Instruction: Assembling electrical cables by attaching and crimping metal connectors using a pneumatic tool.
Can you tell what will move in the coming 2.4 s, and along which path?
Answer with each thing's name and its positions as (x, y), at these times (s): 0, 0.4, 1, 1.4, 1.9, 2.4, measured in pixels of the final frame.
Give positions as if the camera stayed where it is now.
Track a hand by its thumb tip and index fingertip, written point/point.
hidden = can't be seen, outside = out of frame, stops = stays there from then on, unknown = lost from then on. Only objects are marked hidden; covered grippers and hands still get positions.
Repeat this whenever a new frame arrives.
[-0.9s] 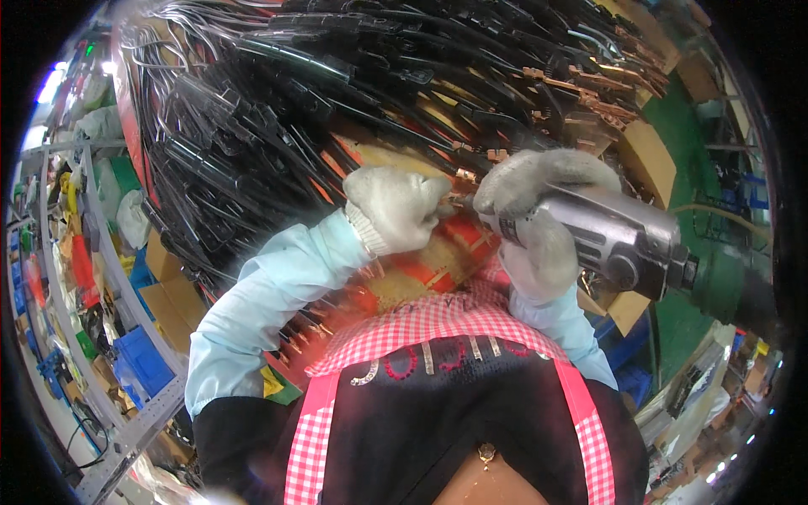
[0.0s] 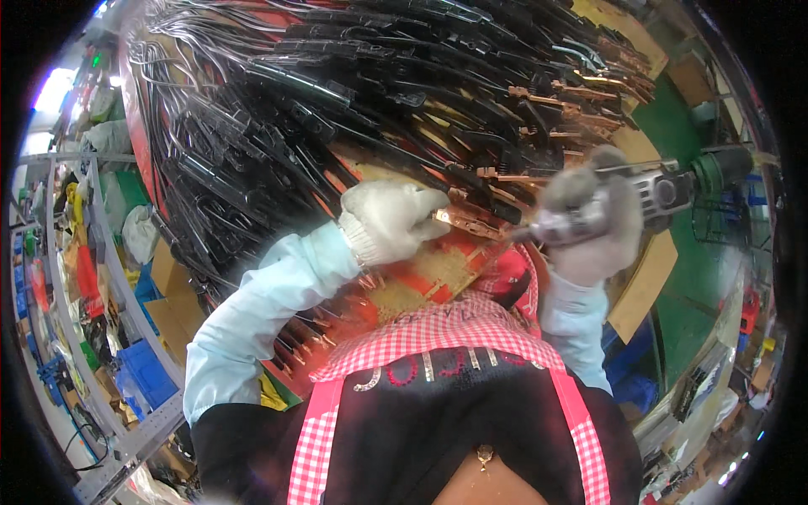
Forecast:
grey pneumatic tool: (627, 202) (602, 236) hidden hidden hidden hidden
black cable with copper clamp: (460, 222) (456, 224) (406, 162) (387, 137) (459, 156) (471, 182)
left hand: (438, 226)/(434, 205) (415, 226)/(419, 207) (403, 181)/(403, 164) (381, 176)/(384, 174) (414, 181)/(412, 159) (409, 310)/(408, 291)
right hand: (627, 183)/(597, 149) (587, 246)/(605, 249) (438, 146)/(440, 134) (427, 119)/(442, 112) (467, 152)/(468, 117) (490, 203)/(460, 183)

